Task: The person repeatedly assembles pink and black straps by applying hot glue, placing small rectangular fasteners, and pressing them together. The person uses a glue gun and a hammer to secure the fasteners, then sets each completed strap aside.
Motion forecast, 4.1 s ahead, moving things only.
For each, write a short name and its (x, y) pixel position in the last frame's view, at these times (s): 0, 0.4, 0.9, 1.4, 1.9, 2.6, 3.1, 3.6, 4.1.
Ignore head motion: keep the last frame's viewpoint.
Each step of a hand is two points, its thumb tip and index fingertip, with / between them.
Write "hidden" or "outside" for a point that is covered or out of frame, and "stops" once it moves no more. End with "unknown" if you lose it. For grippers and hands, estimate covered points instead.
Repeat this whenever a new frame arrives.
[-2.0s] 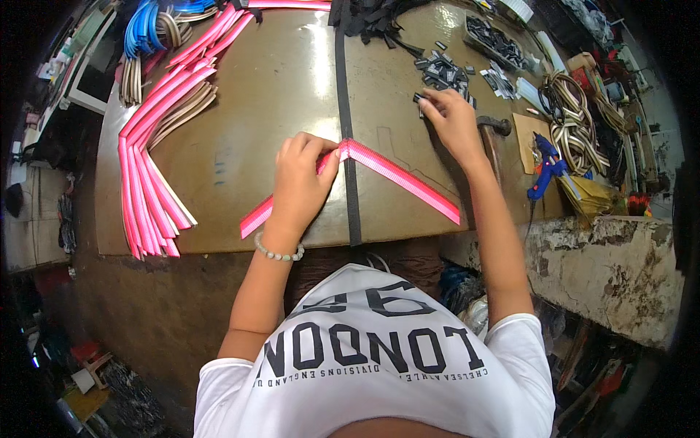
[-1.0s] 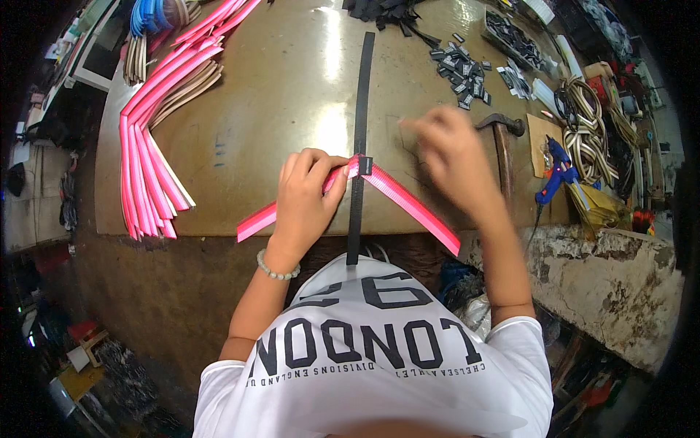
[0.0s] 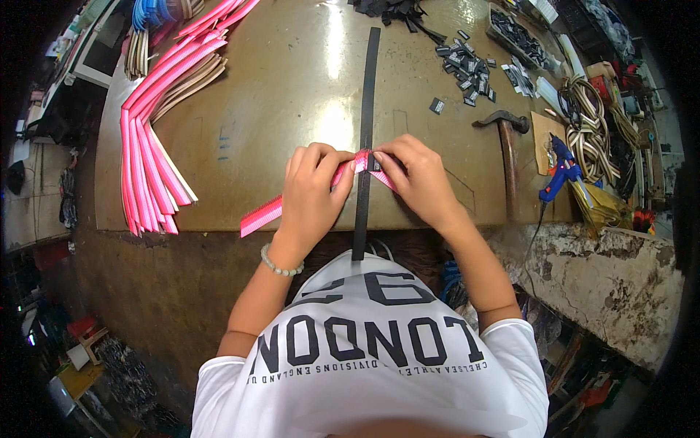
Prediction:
black webbing strip: (366, 140) (366, 140) (364, 143) (366, 147) (365, 140) (363, 134) (364, 124) (361, 118) (367, 112)
claw hammer: (507, 151) (507, 151) (507, 151) (507, 151) (507, 151) (507, 151) (507, 151) (393, 181) (478, 145)
left hand: (352, 168)/(349, 160) (335, 226)/(350, 203) (355, 187)/(355, 170) (364, 170)/(349, 153) (366, 170)/(349, 155) (362, 165)/(354, 150) (365, 172)/(364, 155) (322, 172)/(322, 152) (358, 176)/(346, 166)
right hand: (380, 157)/(378, 149) (381, 167)/(385, 156) (375, 167)/(381, 156) (370, 155)/(368, 141) (364, 131)/(377, 134) (380, 169)/(379, 162) (473, 141)/(487, 123) (392, 200)/(411, 197) (483, 162)/(491, 155)

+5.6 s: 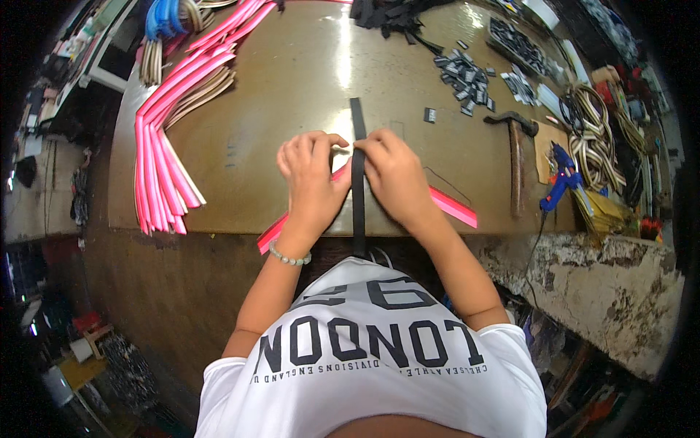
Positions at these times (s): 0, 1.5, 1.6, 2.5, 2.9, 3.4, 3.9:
blue hot glue gun: (565, 175) (421, 132) (419, 130) (576, 169) (573, 180) stops
pink V-shaped strap: (348, 166) (365, 149) (365, 148) (366, 153) (370, 151) stops
gray printed label: hidden hidden hidden hidden hidden (517, 74) (392, 153)
left hand: (348, 160)/(341, 146) (347, 173)/(352, 158) (346, 173)/(352, 158) (347, 177)/(353, 163) (348, 173)/(357, 161) (350, 170)/(356, 158) (379, 153)/(377, 127)
right hand: (369, 165)/(360, 142) (420, 145)/(434, 121) (414, 142)/(429, 119) (566, 161)/(566, 169) (543, 111)/(546, 113) (509, 75)/(514, 78) (400, 157)/(390, 152)

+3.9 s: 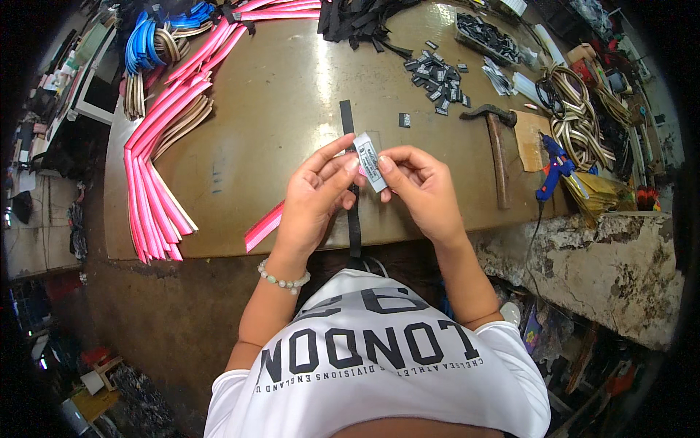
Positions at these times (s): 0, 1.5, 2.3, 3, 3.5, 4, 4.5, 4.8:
black webbing strip: (353, 203) (353, 203) (353, 203) (353, 203) (353, 203) (353, 203) (351, 183) (358, 184)
gray printed label: (369, 162) (393, 178) (364, 202) (362, 204) (346, 165) stops
gray printed label: hidden (318, 186) (322, 217) (315, 219) hidden hidden hidden hidden
left hand: (355, 165)/(352, 139) (320, 188)/(325, 167) (362, 209)/(358, 189) (353, 209)/(349, 198) (339, 171)/(329, 171) (343, 170)/(337, 166) stops
right hand: (376, 166)/(367, 162) (396, 191)/(399, 180) (377, 209)/(373, 195) (369, 200)/(366, 197) (350, 164)/(360, 162) (370, 187)/(386, 177) (365, 210)/(350, 193) (374, 206)/(360, 192)

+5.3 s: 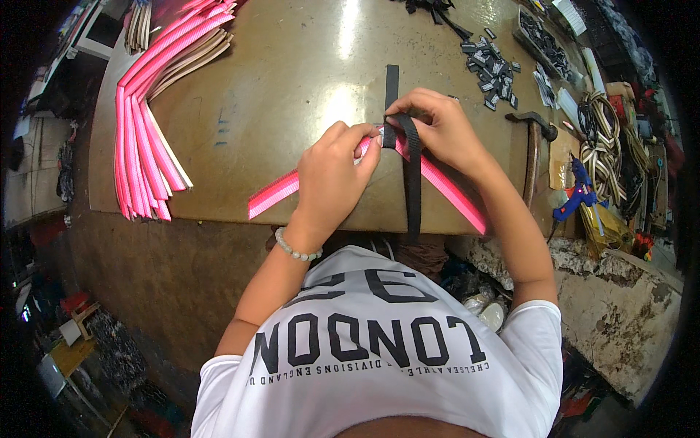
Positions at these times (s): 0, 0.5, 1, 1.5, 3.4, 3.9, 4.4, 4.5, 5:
claw hammer: (533, 153) (489, 150) (426, 149) (493, 154) (544, 166) stops
black webbing strip: (407, 127) (392, 93) (389, 89) (379, 87) hidden hidden hidden hidden hidden
gray printed label: (381, 136) (377, 135) (374, 135) (364, 134) hidden hidden hidden hidden hidden
left hand: (380, 143)/(371, 134) (388, 146)/(388, 121) (353, 130)/(354, 115) (365, 149)/(356, 131) (565, 390)/(598, 343) (565, 379)/(598, 327) (575, 351)/(606, 291) (578, 356)/(612, 287) (557, 406)/(633, 314)
right hand: (404, 123)/(392, 111) (503, 103)/(518, 87) (432, 166)/(442, 171) (489, 175)/(492, 175) unknown

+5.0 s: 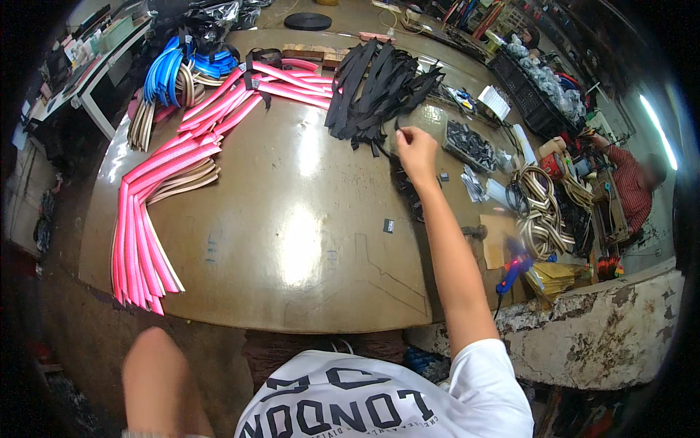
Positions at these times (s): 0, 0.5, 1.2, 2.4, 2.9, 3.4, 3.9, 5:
blue hot glue gun: (516, 266) (516, 266) (516, 266) (399, 253) (374, 240) (502, 208) (511, 250) (511, 250)
gray printed label: hidden (312, 255) hidden (291, 289) (293, 291) (251, 282) hidden hidden
black webbing strip: (397, 126) (375, 205) (337, 218) (327, 225) (329, 222) (333, 226) stops
pink V-shaped strap: hidden hidden hidden hidden hidden hidden (128, 182) (330, 249)
left hand: (453, 396)/(486, 331) (339, 251)/(338, 252) (328, 316)/(317, 315) (324, 313)/(325, 283) (326, 316)/(328, 285) (272, 276)/(257, 248) (127, 181)/(118, 186) (324, 250)/(309, 247)
right hand: (395, 134)/(402, 126) (347, 266)/(343, 266) (343, 144)/(344, 144) (397, 268)/(418, 237) (368, 251)/(385, 230) (493, 220)/(503, 214) (486, 272)/(482, 274) (342, 253)/(344, 244)

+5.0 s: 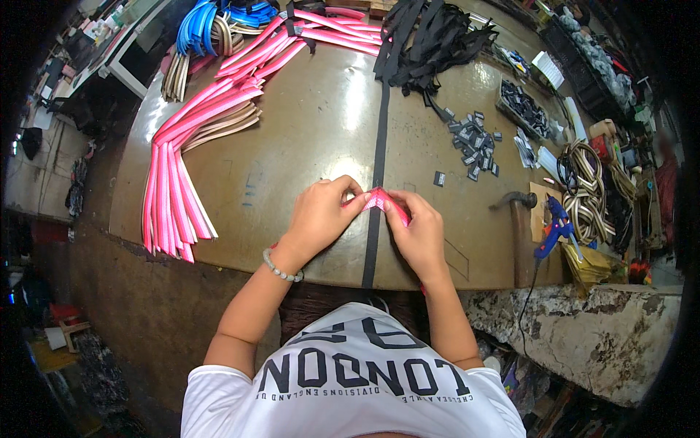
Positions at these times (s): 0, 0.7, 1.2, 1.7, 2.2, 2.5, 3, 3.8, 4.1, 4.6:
small black label: (439, 178) (439, 178) (439, 178) (439, 178) (439, 178) (439, 178) (403, 200) (367, 204) (370, 204) (373, 206)
blue hot glue gun: (559, 224) (559, 224) (479, 183) (430, 195) (569, 215) (565, 242) stops
left hand: (369, 198)/(354, 195) (363, 209)/(377, 198) (369, 206)/(364, 200) (369, 205)/(365, 201) (370, 205)/(366, 200) (368, 205)/(364, 200) (371, 209)/(371, 195) (363, 206)/(355, 200) (365, 208)/(360, 200) (366, 208)/(365, 198)
right hand: (388, 203)/(390, 194) (550, 250)/(558, 260) (482, 194)/(492, 180) (425, 208)/(444, 183) (565, 218)/(564, 222) (525, 224)/(522, 230) (410, 208)/(408, 199) (401, 227)/(401, 221) (396, 237)/(395, 227) (372, 272)/(366, 250)

